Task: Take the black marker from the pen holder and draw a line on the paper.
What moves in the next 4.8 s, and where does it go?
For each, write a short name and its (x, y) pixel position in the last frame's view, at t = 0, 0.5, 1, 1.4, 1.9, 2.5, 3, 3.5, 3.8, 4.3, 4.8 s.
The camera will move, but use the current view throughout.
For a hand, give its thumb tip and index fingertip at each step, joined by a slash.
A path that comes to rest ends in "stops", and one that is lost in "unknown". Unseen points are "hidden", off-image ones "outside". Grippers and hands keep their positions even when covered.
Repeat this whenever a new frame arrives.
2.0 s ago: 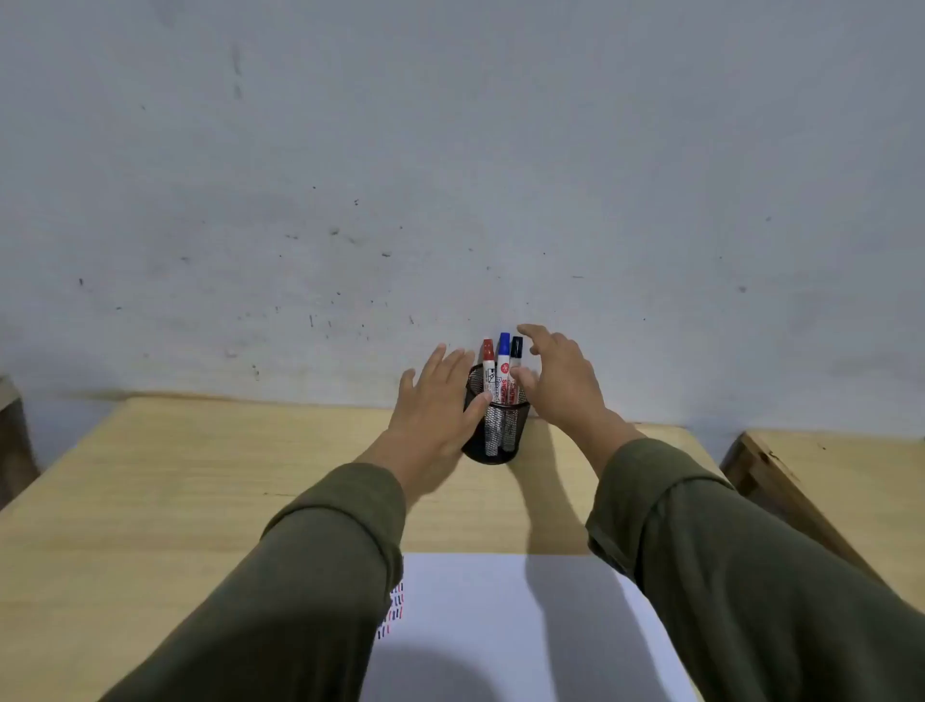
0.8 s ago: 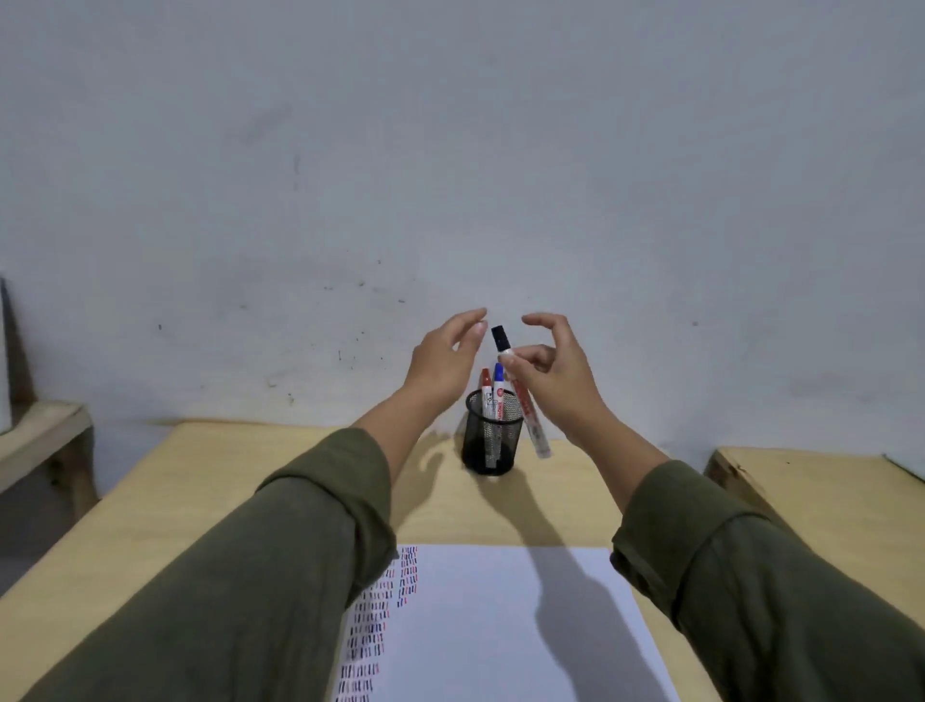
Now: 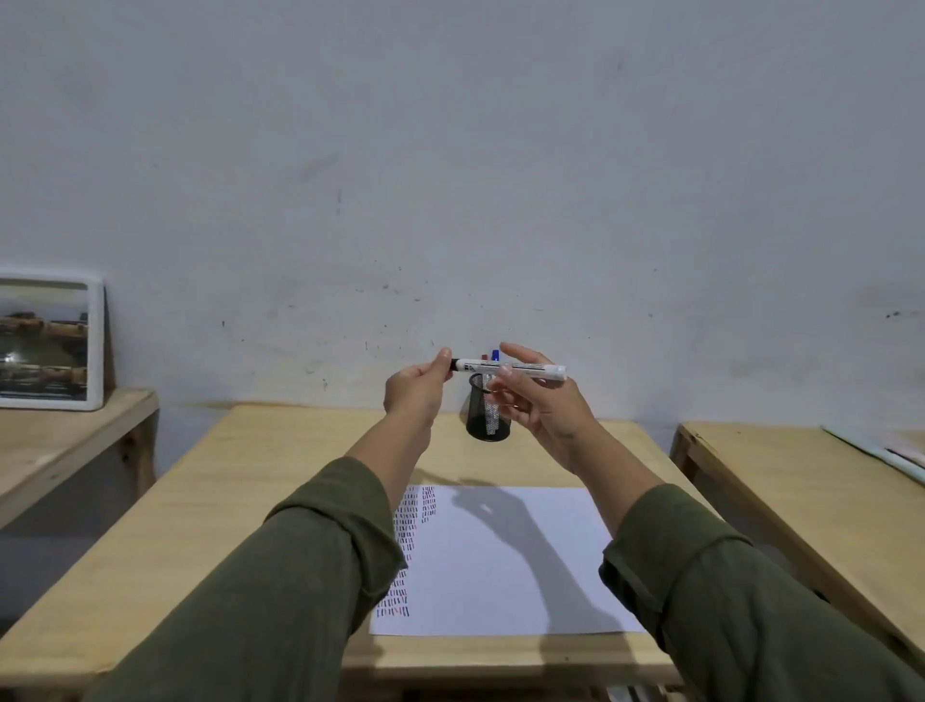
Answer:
black marker: (506, 369) (512, 374) (492, 396) (489, 449) (478, 499) (476, 504) (475, 505) (480, 504) (489, 490) (479, 444) (484, 443)
black marker cap: (452, 365) (456, 358) (438, 386) (369, 451) (375, 476) (381, 504) (381, 505) (381, 504) (392, 480) (411, 436) (431, 431)
left hand: (447, 347)/(451, 368) (449, 354)/(465, 344) (431, 371)/(446, 376) (368, 432)/(367, 437) (390, 494)/(384, 492) (403, 506)/(378, 484) (403, 506)/(378, 485) (395, 502)/(381, 489) (379, 479)/(381, 477) (404, 423)/(410, 427) (428, 413)/(433, 427)
right hand: (498, 372)/(495, 350) (506, 352)/(485, 361) (472, 383)/(455, 388) (466, 446)/(459, 438) (447, 493)/(442, 488) (449, 505)/(443, 507) (447, 505)/(442, 507) (451, 504)/(445, 507) (466, 480)/(451, 479) (453, 436)/(439, 433) (457, 437)/(442, 432)

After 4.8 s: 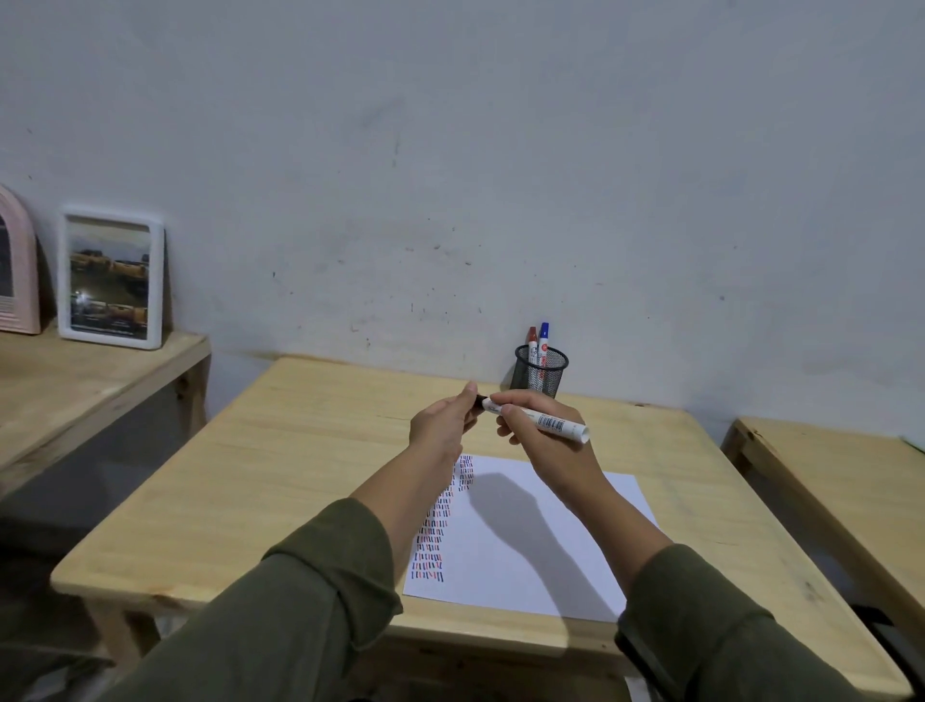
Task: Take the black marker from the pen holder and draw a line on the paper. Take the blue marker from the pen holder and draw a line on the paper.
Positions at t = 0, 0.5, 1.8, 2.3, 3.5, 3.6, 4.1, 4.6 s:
black marker: (533, 418) (550, 413) (556, 342) (550, 361) stops
blue marker: (541, 360) (541, 360) (541, 360) (541, 360) (570, 322) (571, 341) (562, 359) (570, 373)
black marker cap: (478, 401) (491, 396) (561, 316) (555, 333) (548, 332) stops
blue marker cap: (543, 330) (543, 330) (543, 330) (543, 330) (559, 276) (551, 295) (508, 346) (512, 349)
left hand: (476, 382)/(481, 396) (490, 382)/(495, 390) (539, 357)/(527, 342) (539, 357)/(524, 341) (546, 280)/(549, 275) (546, 289)/(551, 282) (506, 324)/(507, 345) (502, 342)/(517, 335)
right hand: (507, 410)/(492, 403) (518, 400)/(500, 394) (554, 351)/(556, 305) (547, 355)/(546, 322) (562, 289)/(583, 265) (555, 307)/(572, 282) (563, 357)/(556, 341) (548, 352)/(532, 348)

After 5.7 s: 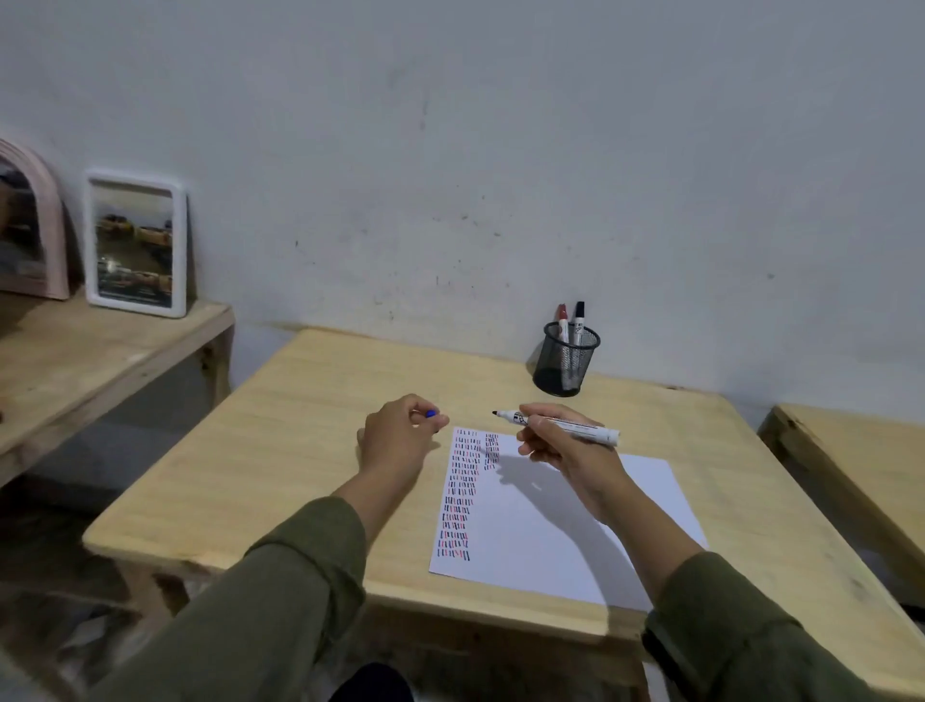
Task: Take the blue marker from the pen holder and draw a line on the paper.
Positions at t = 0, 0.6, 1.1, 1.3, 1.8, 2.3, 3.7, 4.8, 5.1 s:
blue marker: (558, 427) (552, 439) (542, 442) (540, 444) (545, 444) (543, 445) (601, 359) (593, 338) (596, 327)
blue marker cap: (431, 412) (436, 449) (436, 449) (436, 449) (436, 449) (435, 449) (529, 343) (543, 308) (572, 286)
left hand: (447, 419)/(441, 423) (466, 454)/(435, 426) (470, 462)/(431, 419) (470, 462)/(431, 419) (470, 462)/(431, 420) (471, 462)/(432, 421) (524, 332)/(524, 333) (535, 302)/(540, 298) (567, 288)/(563, 290)
right hand: (529, 419)/(518, 413) (523, 443)/(517, 442) (516, 447)/(509, 448) (515, 449)/(507, 453) (519, 445)/(511, 451) (517, 447)/(510, 454) (566, 346)/(549, 346) (614, 309)/(565, 324) (587, 333)/(593, 308)

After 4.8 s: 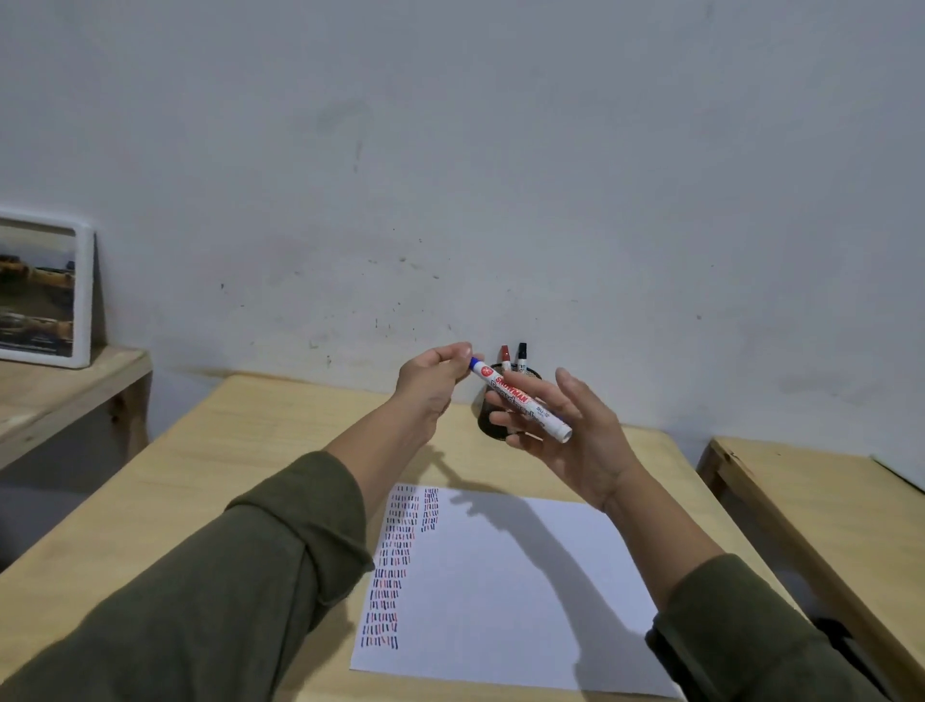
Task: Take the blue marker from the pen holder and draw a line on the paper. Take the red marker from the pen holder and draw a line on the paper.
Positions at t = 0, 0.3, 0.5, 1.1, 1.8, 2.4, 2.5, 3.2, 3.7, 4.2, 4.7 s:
blue marker: (520, 400) (528, 385) (545, 351) (523, 356) (510, 385) stops
red marker: (506, 368) (506, 368) (506, 368) (506, 368) (506, 368) (506, 378) (507, 377) (519, 352) (504, 409) (546, 449) (539, 465)
blue marker cap: (474, 363) (507, 337) (559, 310) (527, 326) (510, 354) stops
red marker cap: (504, 353) (504, 353) (504, 353) (504, 353) (507, 353) (508, 352) (511, 353) (521, 308) (457, 374) (481, 414) (467, 429)
left hand: (469, 353)/(475, 348) (503, 337)/(501, 338) (502, 351)/(491, 343) (505, 376)/(489, 353) (506, 377)/(492, 362) (506, 379)/(492, 364) (505, 378)/(491, 364) (497, 312)/(501, 315) (461, 359)/(463, 369) (475, 402)/(483, 395) (463, 406)/(471, 420)
right hand: (542, 367)/(496, 380) (523, 385)/(528, 358) (539, 356)/(570, 297) (520, 362)/(522, 313) (512, 374)/(500, 345) (504, 373)/(504, 347) (506, 373)/(508, 350) (522, 329)/(536, 310) (517, 389)/(496, 379) (531, 411)/(515, 418) (521, 433)/(509, 438)

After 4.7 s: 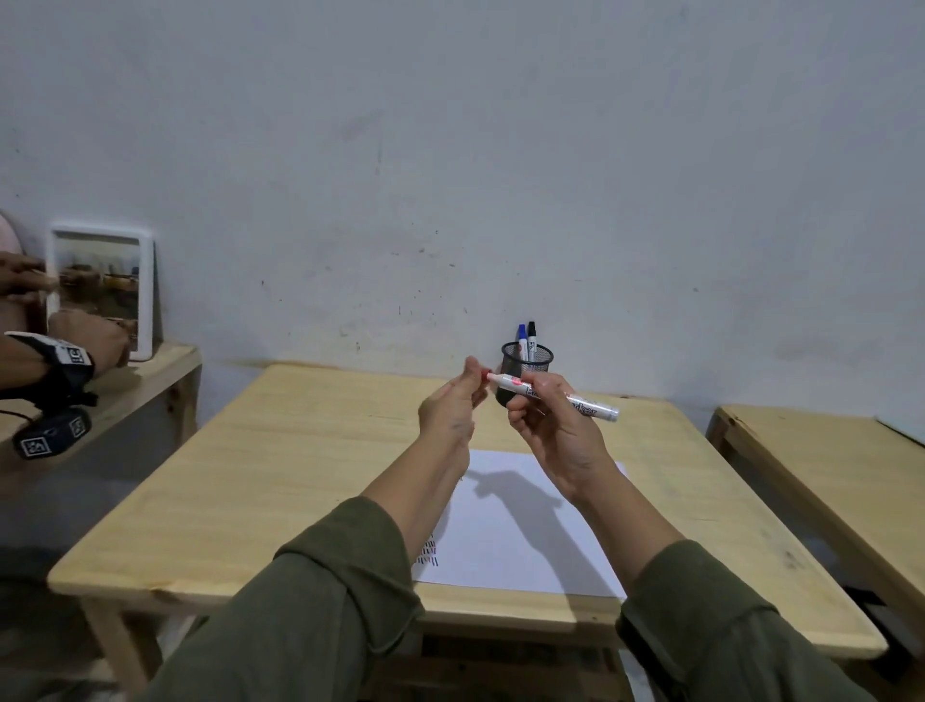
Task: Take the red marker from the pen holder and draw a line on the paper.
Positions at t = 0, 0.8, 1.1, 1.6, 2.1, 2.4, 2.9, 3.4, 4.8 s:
red marker: (551, 397) (527, 460) (526, 453) (514, 460) (511, 462) (513, 463) (521, 454) (529, 404) (549, 365)
red marker cap: (488, 376) (428, 448) (409, 470) (409, 470) (409, 470) (409, 470) (428, 431) (450, 389) (511, 332)
left hand: (484, 360)/(491, 371) (419, 459)/(409, 454) (437, 483)/(397, 446) (438, 482)/(396, 445) (439, 482)/(396, 446) (434, 480)/(399, 447) (408, 453)/(413, 454) (443, 378)/(447, 377) (509, 318)/(510, 320)
right hand: (535, 378)/(524, 380) (497, 448)/(491, 448) (495, 459)/(491, 451) (485, 465)/(480, 465) (479, 465)/(477, 465) (486, 466)/(479, 467) (495, 444)/(481, 441) (502, 392)/(485, 389) (557, 333)/(525, 338)

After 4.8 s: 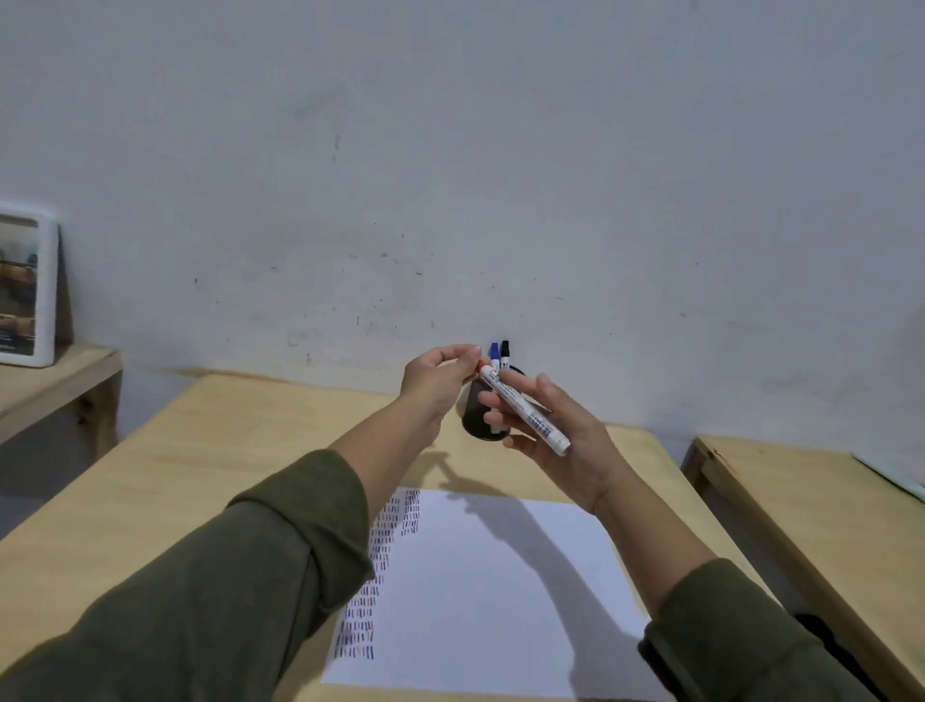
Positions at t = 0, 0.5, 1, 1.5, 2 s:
red marker: (522, 407) (519, 331) (491, 373) (488, 384) (486, 383)
red marker cap: (478, 366) (534, 293) (492, 340) (491, 351) (487, 349)
left hand: (478, 348)/(478, 350) (493, 361)/(473, 346) (490, 376)/(476, 360) stops
right hand: (532, 376)/(495, 376) (517, 330)/(542, 274) (488, 374)/(486, 326) (488, 375)/(487, 337) (495, 370)/(490, 332)

